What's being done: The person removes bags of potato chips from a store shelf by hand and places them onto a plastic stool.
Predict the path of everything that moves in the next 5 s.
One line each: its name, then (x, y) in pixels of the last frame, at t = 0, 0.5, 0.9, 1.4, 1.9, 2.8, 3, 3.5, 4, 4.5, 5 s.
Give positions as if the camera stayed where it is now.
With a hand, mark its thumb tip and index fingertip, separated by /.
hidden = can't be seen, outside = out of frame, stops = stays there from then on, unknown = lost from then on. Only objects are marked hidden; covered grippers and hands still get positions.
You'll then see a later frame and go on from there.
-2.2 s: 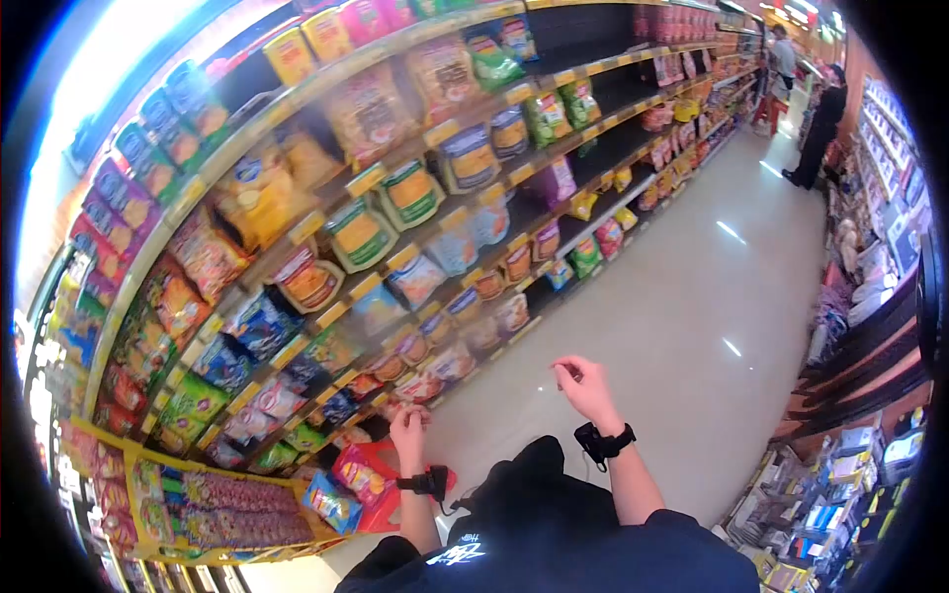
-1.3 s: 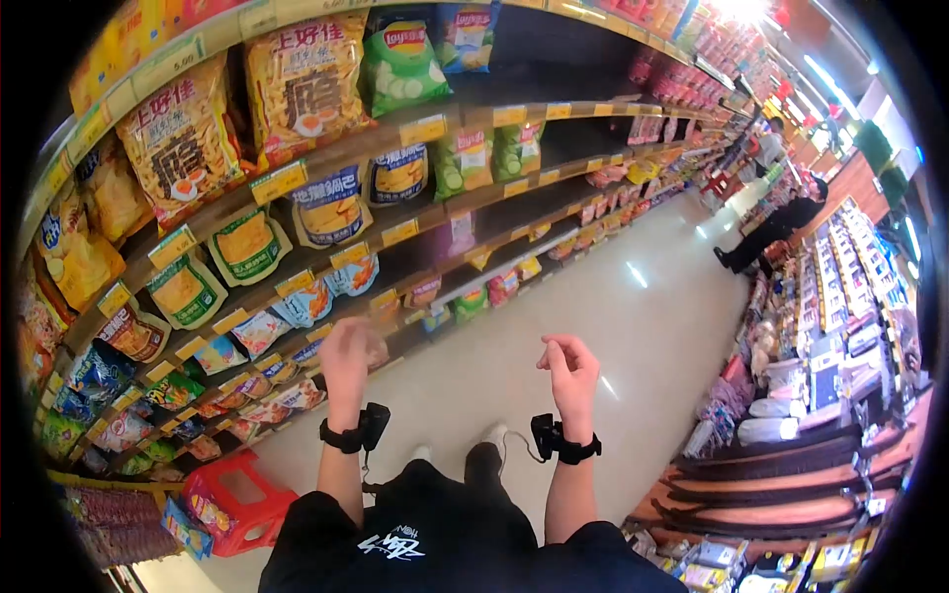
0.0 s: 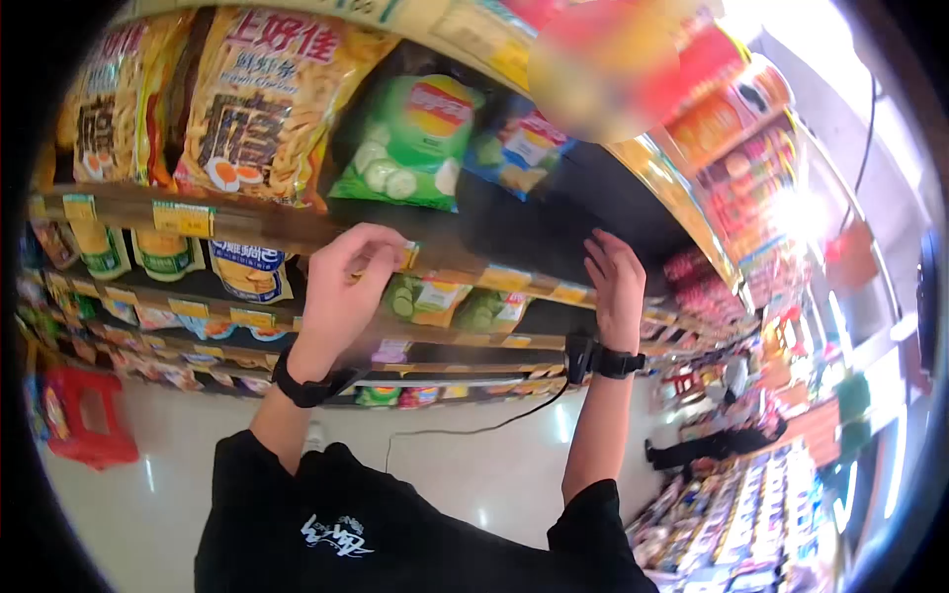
blue Lay's lime chip bag: (519, 151) (520, 149) (542, 188) (616, 283) (550, 340) (136, 553) hidden hidden hidden hidden hidden
left hand: (389, 251)/(399, 244) (396, 271)/(404, 265) (487, 287)/(494, 286) (586, 317)/(582, 319) (501, 368)/(502, 377) unknown
right hand: (614, 246)/(604, 234) (581, 140)/(580, 127) (609, 164)/(611, 154) (666, 266)/(657, 257) (614, 318)/(607, 320) (129, 476)/(137, 475) (93, 502)/(100, 501) unknown

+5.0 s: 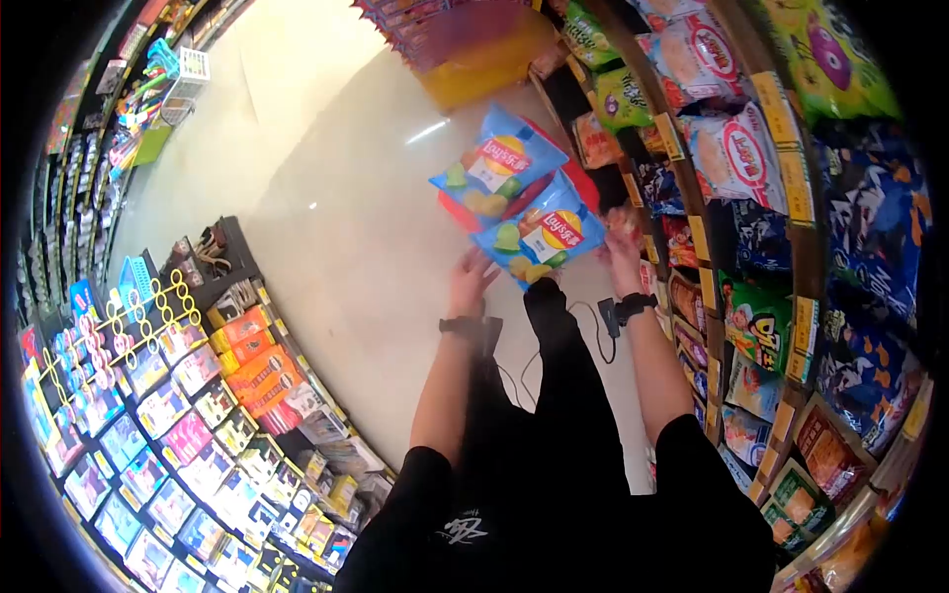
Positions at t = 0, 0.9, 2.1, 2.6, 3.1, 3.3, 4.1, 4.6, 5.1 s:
green Lay's chip bag with black top: outside outside outside outside outside outside (777, 591) outside outside
left hand: (486, 256)/(483, 244) (444, 269)/(449, 260) (656, 542)/(655, 536) (706, 582)/(704, 580) outside outside outside outside outside
right hand: (607, 235)/(606, 233) (649, 374)/(646, 370) (604, 590)/(604, 587) outside outside outside outside outside outside

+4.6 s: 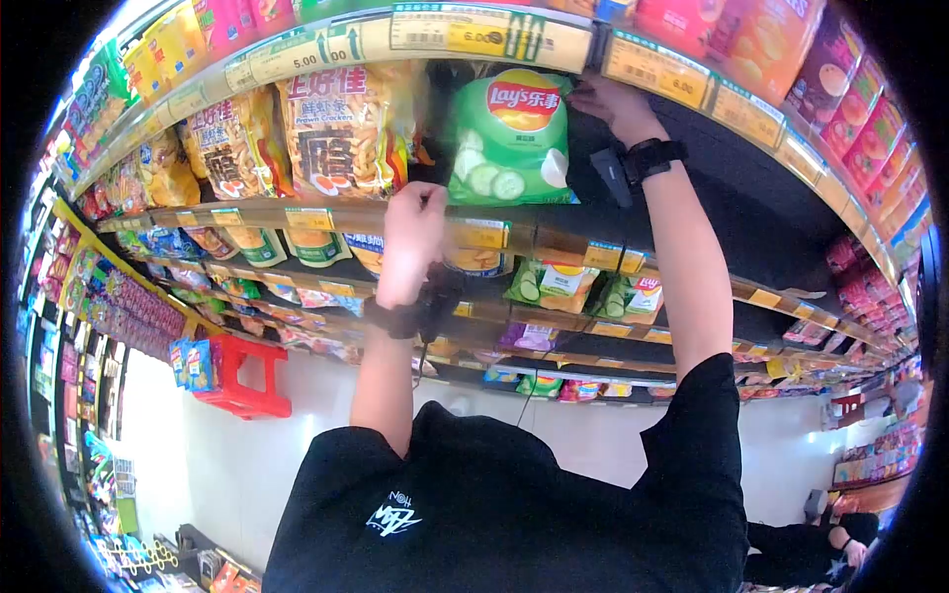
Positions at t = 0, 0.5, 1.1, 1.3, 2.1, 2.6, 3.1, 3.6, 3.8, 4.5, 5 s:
green Lay's chip bag with black top: (513, 136) (528, 212) (331, 360) (273, 387) (179, 369) (165, 349) (157, 347) (177, 357) stops
left hand: (442, 187)/(445, 194) (439, 273)/(443, 278) (240, 409)/(248, 407) (202, 429)/(207, 425) (140, 398)/(144, 396) (135, 374)/(140, 374) (135, 368)/(140, 367) (156, 376)/(162, 378) (163, 377)/(168, 379) stops
right hand: (585, 70)/(579, 66) (634, 160)/(628, 154) (397, 325)/(404, 322) (306, 344)/(311, 342) (190, 322)/(193, 321) (168, 311)/(171, 310) (157, 319)/(161, 318) (180, 331)/(182, 331) stops

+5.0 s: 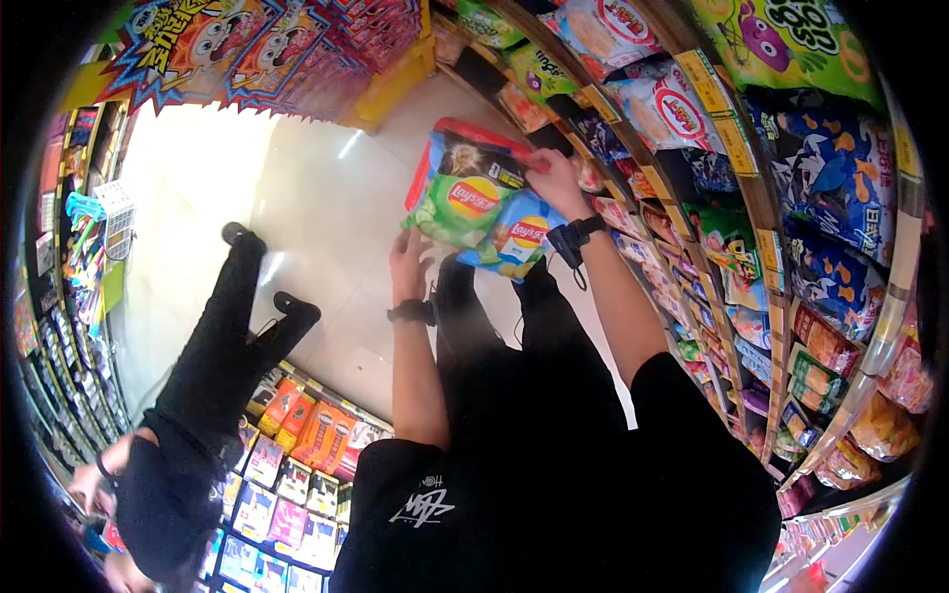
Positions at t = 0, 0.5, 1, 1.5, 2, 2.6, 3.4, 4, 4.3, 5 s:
all-green Lay's cucumber chip bag: (832, 477) (832, 477) (832, 477) (832, 477) (832, 477) (832, 477) (832, 477) (832, 477) (832, 477) (844, 440)
left hand: (417, 230)/(417, 227) (423, 227)/(421, 226) (429, 224)/(430, 225) (429, 229)/(431, 229) (407, 234)/(405, 233) (375, 270)/(362, 256) (674, 461)/(671, 452) (744, 471)/(741, 468) (773, 466)/(769, 464) (757, 478)/(757, 474)
right hand: (529, 170)/(531, 157) (537, 172)/(537, 162) (535, 179)/(537, 166) (534, 192)/(543, 168) (587, 224)/(598, 204) (648, 353)/(654, 339) (642, 513)/(642, 510) (727, 547)/(732, 542) (803, 517)/(807, 512) (847, 462)/(853, 453)

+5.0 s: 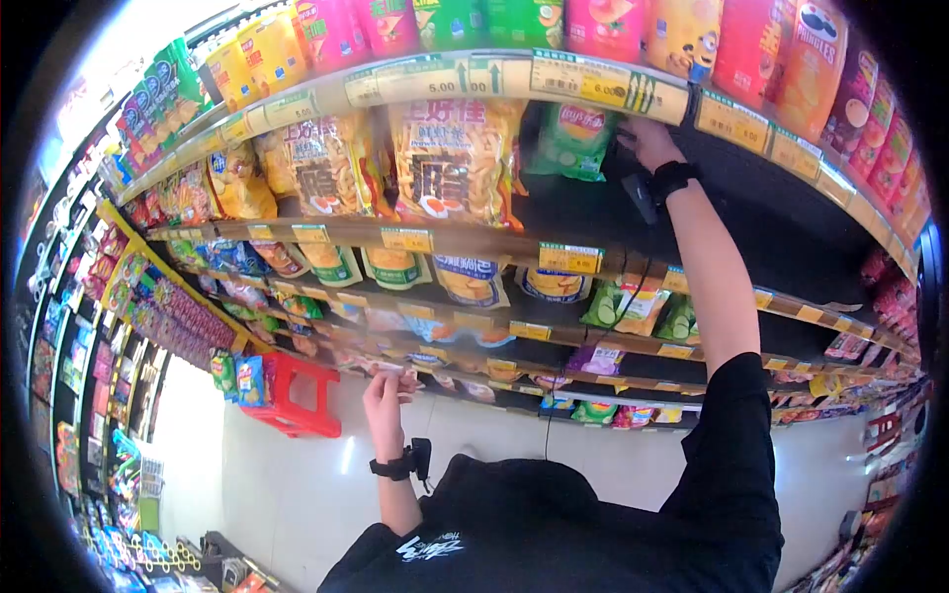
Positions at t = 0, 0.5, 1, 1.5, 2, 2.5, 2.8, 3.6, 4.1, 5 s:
all-green Lay's cucumber chip bag: (572, 141) (649, 185) (453, 357) (240, 423) (212, 399) (227, 384) (233, 379) (246, 377) (242, 379) (238, 380)
left hand: (394, 374)/(403, 374) (469, 390)/(476, 392) (412, 469)/(420, 423) (233, 468)/(241, 461) (199, 427)/(205, 424) (213, 407)/(220, 407) (224, 401)/(231, 402) (230, 394)/(234, 395) (226, 396)/(231, 397) (221, 396)/(225, 394)
right hand: (621, 107)/(618, 99) (692, 155)/(688, 149) (509, 341)/(513, 329) (237, 403)/(242, 381) (221, 363)/(224, 363) (236, 357)/(239, 356) (237, 353)/(242, 354) (261, 357)/(264, 356) (256, 359)/(259, 358) (252, 360)/(254, 359)

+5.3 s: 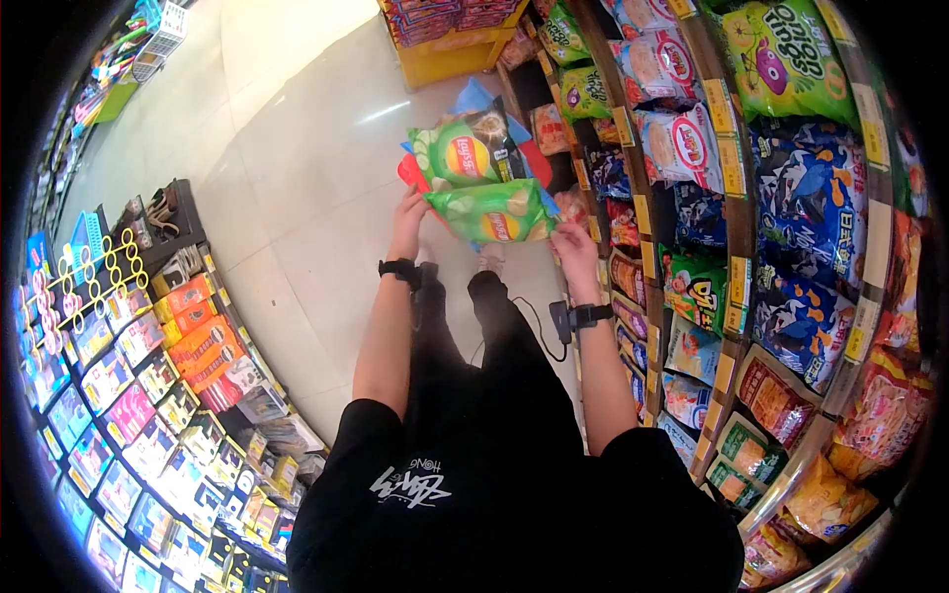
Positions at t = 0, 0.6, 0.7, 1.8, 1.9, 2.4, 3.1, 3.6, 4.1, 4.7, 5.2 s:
green Lay's chip bag with black top: (463, 153) (463, 153) (463, 153) (468, 137) (470, 133) (443, 133) (415, 148) (452, 155) (461, 176) (491, 353) (525, 517)
all-green Lay's cucumber chip bag: (491, 213) (489, 203) (486, 198) (484, 191) (489, 193) (485, 195) (508, 147) (528, 137) (507, 147) stops
left hand: (426, 200)/(435, 194) (425, 188)/(436, 179) (423, 187)/(434, 177) (428, 179)/(434, 165) (431, 184)/(433, 168) (397, 168)/(396, 158) (375, 183)/(360, 173) (409, 185)/(411, 173) (385, 175)/(401, 160) (394, 316)/(410, 302) (504, 499)/(505, 492)
right hand: (555, 237)/(557, 228) (548, 215)/(550, 215) (545, 202)/(544, 197) (537, 181)/(528, 171) (544, 182)/(530, 173) (546, 182)/(535, 168) (545, 150)/(540, 150) (560, 143)/(563, 136) (536, 200)/(532, 198) (550, 421)/(553, 411) (530, 557)/(534, 552)

